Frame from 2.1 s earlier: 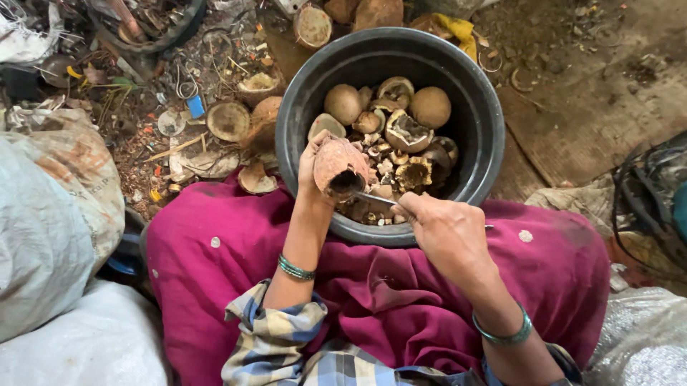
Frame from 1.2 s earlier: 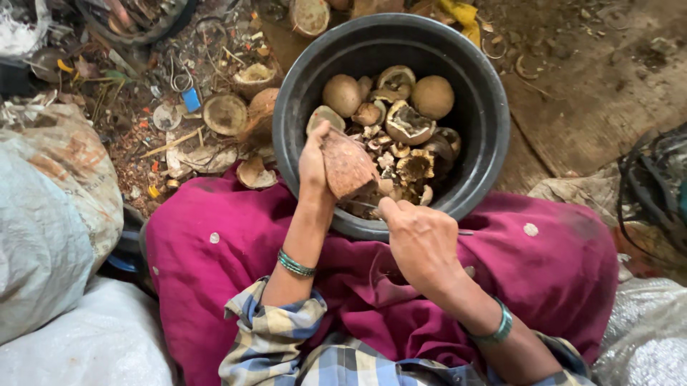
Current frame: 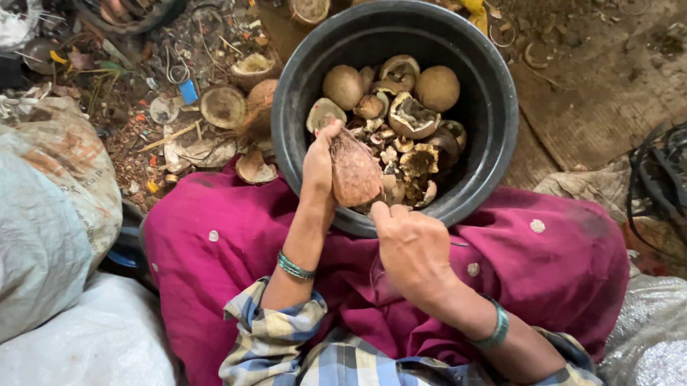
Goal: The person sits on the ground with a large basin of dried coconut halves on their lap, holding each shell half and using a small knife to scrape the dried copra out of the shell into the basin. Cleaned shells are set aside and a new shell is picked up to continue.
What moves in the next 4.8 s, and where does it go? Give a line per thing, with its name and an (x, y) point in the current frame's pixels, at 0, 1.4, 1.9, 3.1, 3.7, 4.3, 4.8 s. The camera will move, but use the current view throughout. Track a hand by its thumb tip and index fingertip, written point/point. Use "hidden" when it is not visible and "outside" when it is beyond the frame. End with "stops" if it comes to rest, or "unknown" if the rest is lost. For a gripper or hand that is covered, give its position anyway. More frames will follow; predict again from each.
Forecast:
brown hollow coconut shell: (353, 169) (347, 162) (332, 158) (342, 153) (366, 134) (344, 156) (343, 154)
small metal knife: hidden (382, 205) (369, 205) (388, 179) (402, 173) (369, 200) (383, 190)
left hand: (335, 122)/(351, 132) (321, 116)/(350, 131) (314, 119)/(341, 127) (313, 122)/(336, 118) (325, 120)/(335, 111) (317, 116)/(343, 115) (305, 117)/(321, 112)
right hand: (389, 223)/(386, 222) (397, 215)/(404, 216) (398, 218)/(384, 200) (400, 185)/(402, 187) (405, 179)/(410, 179) (380, 210)/(392, 212) (398, 200)/(392, 190)

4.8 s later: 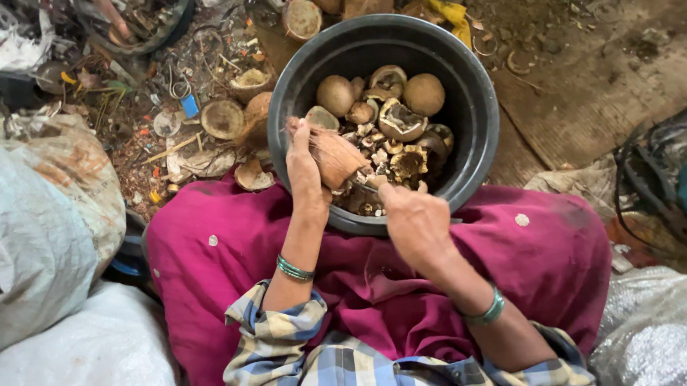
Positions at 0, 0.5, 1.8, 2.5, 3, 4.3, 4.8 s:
brown hollow coconut shell: (336, 158) (336, 163) (329, 156) (345, 165) (333, 154) (336, 172) (337, 170)
left hand: (299, 124)/(315, 119) (312, 120)/(339, 129) (301, 121)/(327, 118) (325, 126)/(332, 119) (293, 124)/(319, 118) (323, 127)/(341, 136) (319, 127)/(340, 136)
right hand: (388, 197)/(383, 188) (390, 211)/(390, 209) (384, 207)/(379, 206) (379, 216)/(377, 216) (387, 188)/(386, 189) (386, 216)/(383, 210) (370, 214)/(365, 209)

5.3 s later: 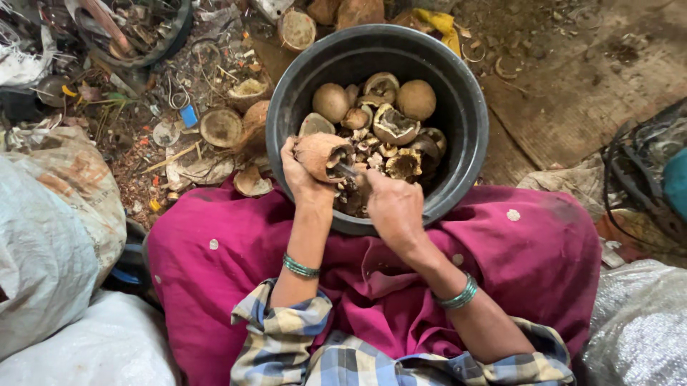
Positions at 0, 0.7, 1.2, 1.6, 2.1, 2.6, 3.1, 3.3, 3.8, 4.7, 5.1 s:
brown hollow coconut shell: (324, 157) (332, 155) (327, 152) (312, 157) (313, 164) (338, 183) (338, 169) (335, 166) (320, 164) (338, 175) (338, 166)
small metal knife: (353, 174) (400, 182) (402, 176) (381, 186) (355, 207) hidden hidden hidden (360, 203) (355, 215) (353, 205)
left hand: (293, 135)/(313, 131) (308, 139)/(302, 126) (282, 128)/(300, 117) (276, 128)/(306, 121) (283, 130)/(313, 121) (329, 146)/(338, 133) (325, 133)/(333, 129) (313, 127)/(320, 128) (297, 122)/(323, 129) (328, 131)/(341, 134) (318, 127)/(333, 131)
right hand: (366, 182)/(365, 179) (413, 189)/(410, 185) (422, 187)/(413, 174) (397, 198)/(396, 189) (359, 215)/(377, 216) (377, 223)/(377, 227) (378, 212)/(376, 215) (379, 203)/(377, 202) (372, 210)/(381, 208) (372, 222)/(375, 223) (372, 213)/(372, 216)

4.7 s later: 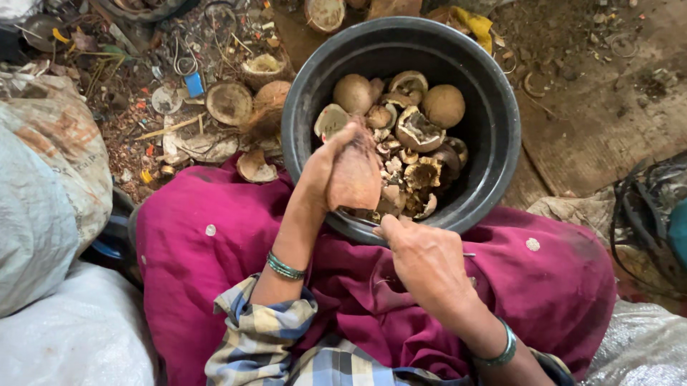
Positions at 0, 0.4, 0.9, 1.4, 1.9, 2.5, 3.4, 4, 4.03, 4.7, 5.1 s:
brown hollow coconut shell: (354, 176) (354, 165) (333, 159) (345, 169) (356, 172) (342, 156) (353, 174) (344, 158) (343, 159) (353, 169) (341, 159)
small metal knife: (370, 224) (367, 211) (382, 206) (366, 223) (368, 219) (391, 196) (383, 198) (378, 199) (381, 200) (367, 197) (359, 195)
left hand: (350, 127)/(364, 132) (340, 121)/(354, 127) (311, 110)/(343, 121) (334, 119)/(357, 129) (350, 129)/(362, 123) (313, 110)/(335, 109) (346, 127)/(361, 130) (313, 116)/(341, 119) (312, 113)/(340, 117) (339, 126)/(357, 131) (309, 118)/(330, 116)
right hand: (388, 234)/(391, 235) (387, 223)/(387, 226) (397, 219)/(393, 208) (389, 234)/(389, 234) (379, 227)/(381, 229) (403, 208)/(402, 207) (386, 240)/(384, 235) (393, 209)/(388, 205) (396, 210)/(390, 204) (384, 237)/(382, 235) (376, 210)/(373, 213)

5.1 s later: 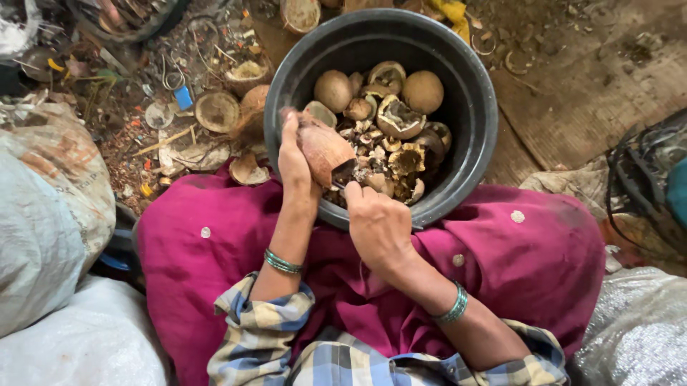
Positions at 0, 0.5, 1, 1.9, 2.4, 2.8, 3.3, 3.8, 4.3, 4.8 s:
brown hollow coconut shell: (325, 153) (316, 155) (341, 167) (320, 149) (320, 158) (315, 153) (302, 158) (316, 164) (317, 150) (326, 147)
small metal knife: (342, 186) hidden hidden (372, 179) (351, 203) (342, 199) (356, 194) (340, 202) (342, 183) (359, 171)
left hand: (289, 116)/(310, 113) (284, 115)/(320, 117) (330, 126)/(344, 128) (279, 117)/(305, 113) (291, 113)/(325, 121) (286, 113)/(315, 116) (274, 121)/(307, 122) (283, 125)/(324, 128) (270, 123)/(303, 117) (281, 126)/(295, 114)
right hand: (360, 198)/(358, 201) (385, 211)/(371, 189) (382, 224)/(378, 219) (391, 190)/(387, 189) (370, 217)/(367, 213) (365, 219)/(359, 212) (373, 207)/(372, 204) (363, 224)/(353, 202) (362, 194)/(356, 193) (356, 181)/(356, 185)

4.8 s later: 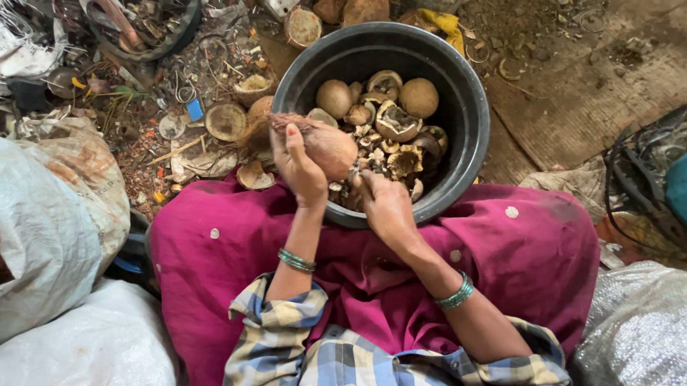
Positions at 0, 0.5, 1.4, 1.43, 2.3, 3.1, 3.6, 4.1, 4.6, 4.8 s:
brown hollow coconut shell: (326, 149) (324, 150) (317, 163) (318, 164) (321, 153) (325, 136) (327, 144) (325, 144) (327, 125) (324, 134)
small metal knife: (359, 172) (369, 171) hidden hidden (338, 181) (387, 165) (403, 152) (380, 150) (388, 133) (387, 134)
left hand: (284, 129)/(298, 119) (285, 120)/(313, 111) (299, 124)/(321, 127) (299, 124)/(321, 128) (288, 125)/(305, 124) (320, 125)/(306, 115) (302, 114)/(320, 112) (292, 129)/(316, 115) (286, 112)/(316, 104) (278, 111)/(320, 108)
right hand: (356, 180)/(356, 185) (374, 179)/(376, 172) (378, 220)/(367, 195) (376, 222)/(365, 195) (349, 185)/(352, 190) (394, 173)/(406, 179) (412, 158)/(420, 159) (394, 168)/(389, 146) (398, 151)/(400, 134) (396, 152)/(400, 137)

